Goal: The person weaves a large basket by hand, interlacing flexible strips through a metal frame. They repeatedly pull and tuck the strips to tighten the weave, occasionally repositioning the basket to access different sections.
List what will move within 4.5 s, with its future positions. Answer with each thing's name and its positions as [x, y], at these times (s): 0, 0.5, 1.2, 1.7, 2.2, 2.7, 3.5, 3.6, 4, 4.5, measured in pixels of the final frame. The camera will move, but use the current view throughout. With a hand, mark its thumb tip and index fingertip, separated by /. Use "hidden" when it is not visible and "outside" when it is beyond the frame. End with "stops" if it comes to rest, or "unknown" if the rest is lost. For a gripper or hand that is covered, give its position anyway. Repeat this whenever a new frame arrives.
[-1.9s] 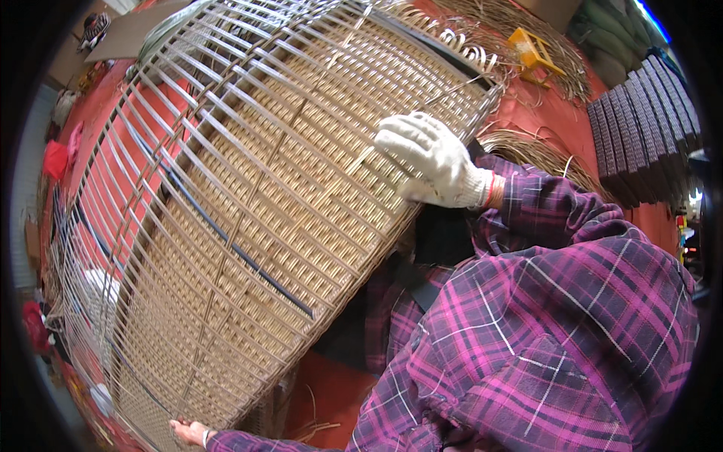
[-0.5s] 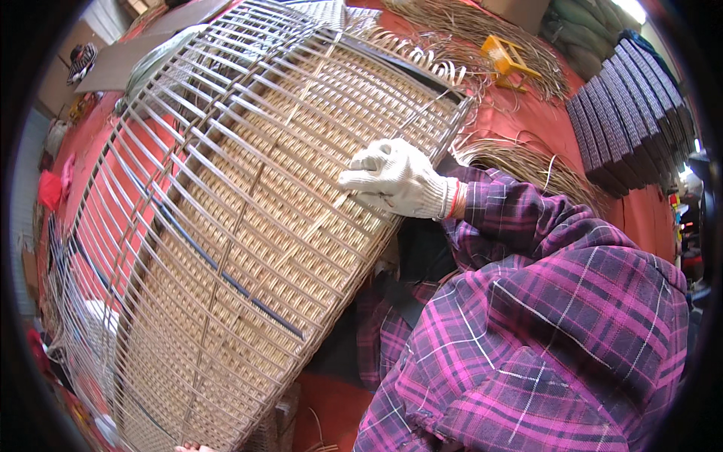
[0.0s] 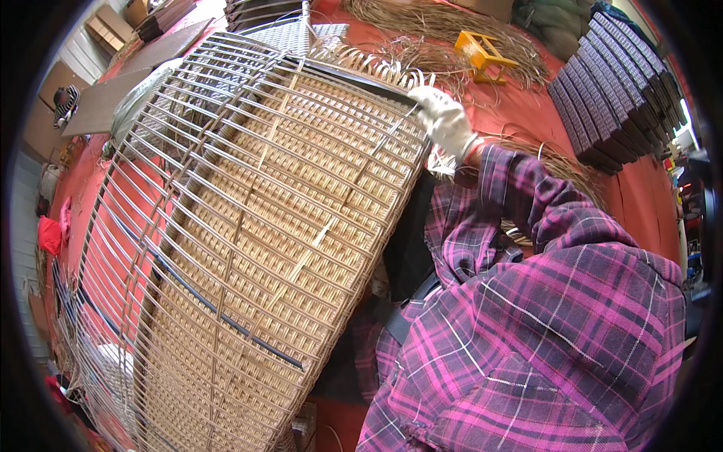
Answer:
long thin rattan strip: [359, 175] [362, 175] [364, 186] [357, 182] [371, 158] [339, 125] [377, 106] [381, 104] [375, 104] [374, 102]
left hand: [206, 397]/[202, 400] [207, 397]/[202, 398] [202, 414]/[196, 414] [293, 244]/[295, 219] [341, 179]/[339, 177] [283, 149]/[280, 148] [358, 123]/[359, 114] [358, 122]/[361, 113] [349, 125]/[352, 107] [344, 122]/[348, 109]
right hand: [420, 111]/[412, 95] [429, 102]/[429, 102] [434, 107]/[437, 107] [429, 112]/[433, 110] [427, 113]/[431, 114] [410, 104]/[408, 101] [416, 108]/[420, 103] [415, 96]/[416, 93] [413, 97]/[412, 101] [410, 91]/[402, 83]

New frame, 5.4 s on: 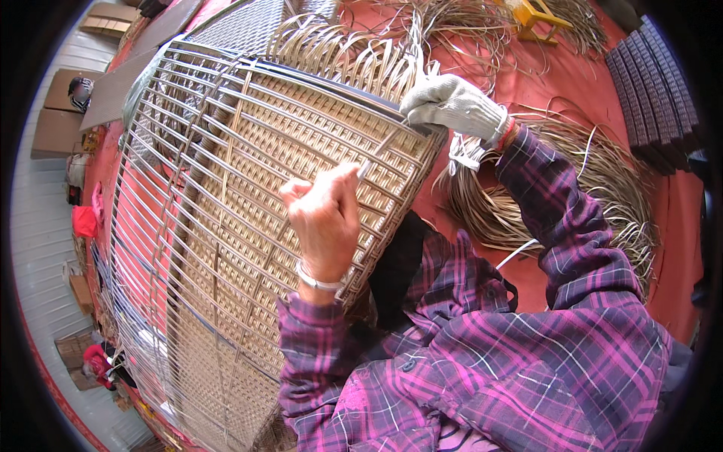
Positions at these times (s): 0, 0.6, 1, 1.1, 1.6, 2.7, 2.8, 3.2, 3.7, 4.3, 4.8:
left hand: [349, 177]/[352, 170] [394, 240]/[385, 246] [355, 277]/[347, 264] [336, 298]/[328, 292] [316, 336]/[315, 332] [351, 339]/[349, 337] [346, 343]/[345, 339] [311, 363]/[308, 357] [281, 395]/[281, 388] [290, 388]/[290, 382] [309, 389]/[311, 382]
right hand: [414, 118]/[409, 113] [424, 171]/[420, 135] [391, 180]/[376, 134] [359, 234]/[326, 190] [345, 238]/[295, 213] [321, 233]/[278, 221] [324, 220]/[280, 211] [277, 202]/[251, 179] [222, 345]/[196, 346] [210, 340]/[185, 332] [205, 383]/[193, 382]

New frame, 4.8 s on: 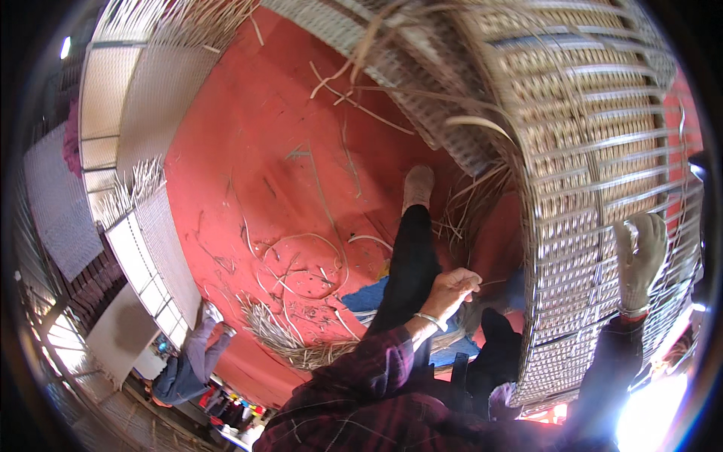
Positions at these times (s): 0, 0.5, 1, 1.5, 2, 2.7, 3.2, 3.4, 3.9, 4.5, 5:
woven wicker panel with loose strip ends: [145, 96] [145, 96] [145, 96] [145, 96] [145, 96] [145, 96] [145, 96] [145, 96] [147, 82] [147, 87] [132, 59]
left hand: [479, 279]/[481, 281] [477, 267]/[478, 269] [394, 258]/[399, 257] [341, 278]/[347, 282] [328, 190]/[334, 195] [200, 141]/[204, 137] [163, 96]/[160, 84] [162, 86]/[156, 74] [162, 77]/[155, 63] [162, 72]/[165, 76] [122, 56]/[123, 55]
right hand: [614, 222]/[635, 209] [585, 188]/[604, 144] [573, 190]/[599, 149] [575, 194]/[594, 152] [574, 204]/[597, 160] [468, 252]/[488, 197] [354, 218]/[354, 200] [353, 204]/[371, 187] [305, 183]/[325, 169] [221, 171]/[235, 161] [230, 62]/[246, 56]

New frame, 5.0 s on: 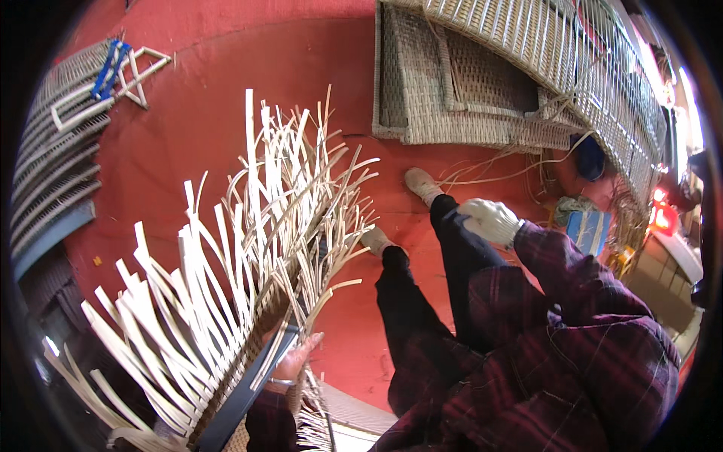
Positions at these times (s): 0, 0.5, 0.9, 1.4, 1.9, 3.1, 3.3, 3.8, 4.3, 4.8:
woven wicker panel with loose strip ends: [265, 328] [270, 316] [259, 318] [274, 305] [314, 273] [564, 211] [563, 163] [521, 163] [540, 171] [529, 165]
left hand: [325, 330]/[302, 331] [304, 377]/[275, 358] [261, 382]/[230, 360] [270, 373]/[230, 347] [375, 399]/[276, 364] unknown
right hand: [472, 215]/[465, 203] [402, 154]/[393, 150] [441, 151]/[424, 160] [463, 132]/[444, 136] [455, 115]/[435, 117] [594, 130]/[579, 123] [605, 136]/[591, 129] [602, 153]/[590, 147] [617, 173]/[611, 171] [617, 158]/[611, 159]

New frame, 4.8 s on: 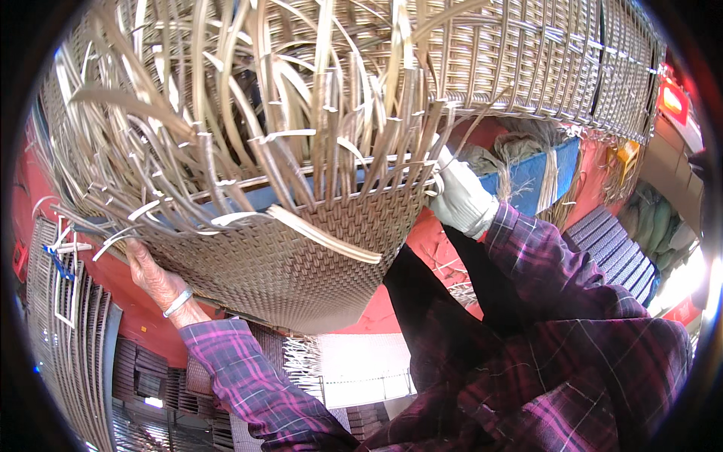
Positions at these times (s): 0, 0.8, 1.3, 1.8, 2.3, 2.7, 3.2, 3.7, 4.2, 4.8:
woven wicker panel with loose strip ends: [277, 232] [275, 215] [282, 213] [286, 192] [280, 197] [280, 199] [282, 218] [287, 224] [299, 231] [272, 240]
left hand: [130, 240]/[133, 225] [319, 231]/[300, 215] [393, 208]/[389, 193] [388, 189]/[370, 166] [388, 179]/[376, 173] [390, 208]/[374, 197] [387, 228]/[374, 218] [405, 244]/[393, 233] [424, 274]/[414, 261] [422, 254]/[417, 244]
right hand: [428, 133]/[408, 146] [429, 130]/[399, 133] [408, 161]/[391, 145] [397, 188]/[379, 156] [385, 186]/[376, 157] [394, 149]/[375, 137] [386, 145]/[381, 132] [383, 138]/[381, 136] [400, 158]/[401, 148] [403, 163]/[407, 157]

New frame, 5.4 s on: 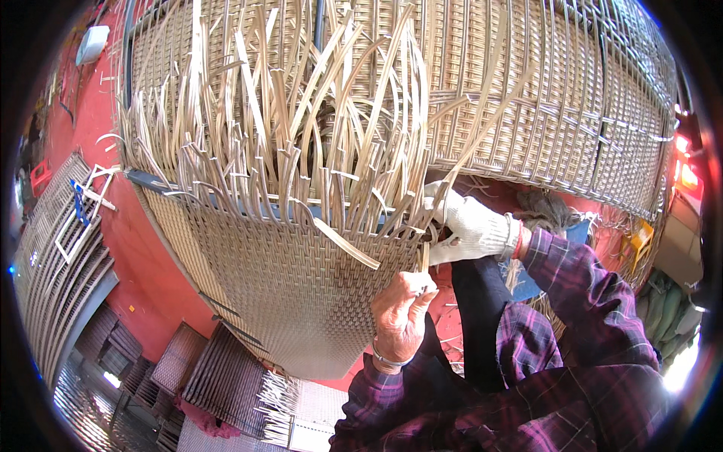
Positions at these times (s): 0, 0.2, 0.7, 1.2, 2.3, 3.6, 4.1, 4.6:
woven wicker panel with loose strip ends: [294, 254] [300, 266] [279, 291] [332, 116] [396, 65] [423, 43] [383, 73] [377, 78]
left hand: [433, 286]/[428, 284] [447, 302]/[441, 299] [460, 308]/[450, 309] [581, 142]/[571, 139] [516, 84]/[502, 62] [472, 83]/[470, 103] [487, 92]/[482, 122] [496, 85]/[494, 117]
right hand: [428, 260]/[414, 206] [432, 267]/[423, 203] [415, 276]/[402, 239] [499, 130]/[482, 71] [475, 55]/[477, 54] [566, 45]/[548, 15] [482, 43]/[472, 40] [485, 53]/[465, 51]

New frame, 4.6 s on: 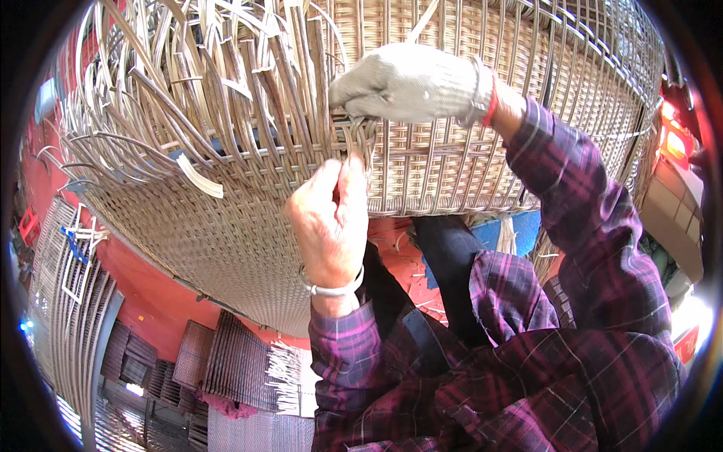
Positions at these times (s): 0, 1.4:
left hand: [351, 158]/[351, 191] [325, 134]/[302, 112]
right hand: [348, 107]/[334, 102] [329, 50]/[334, 52]

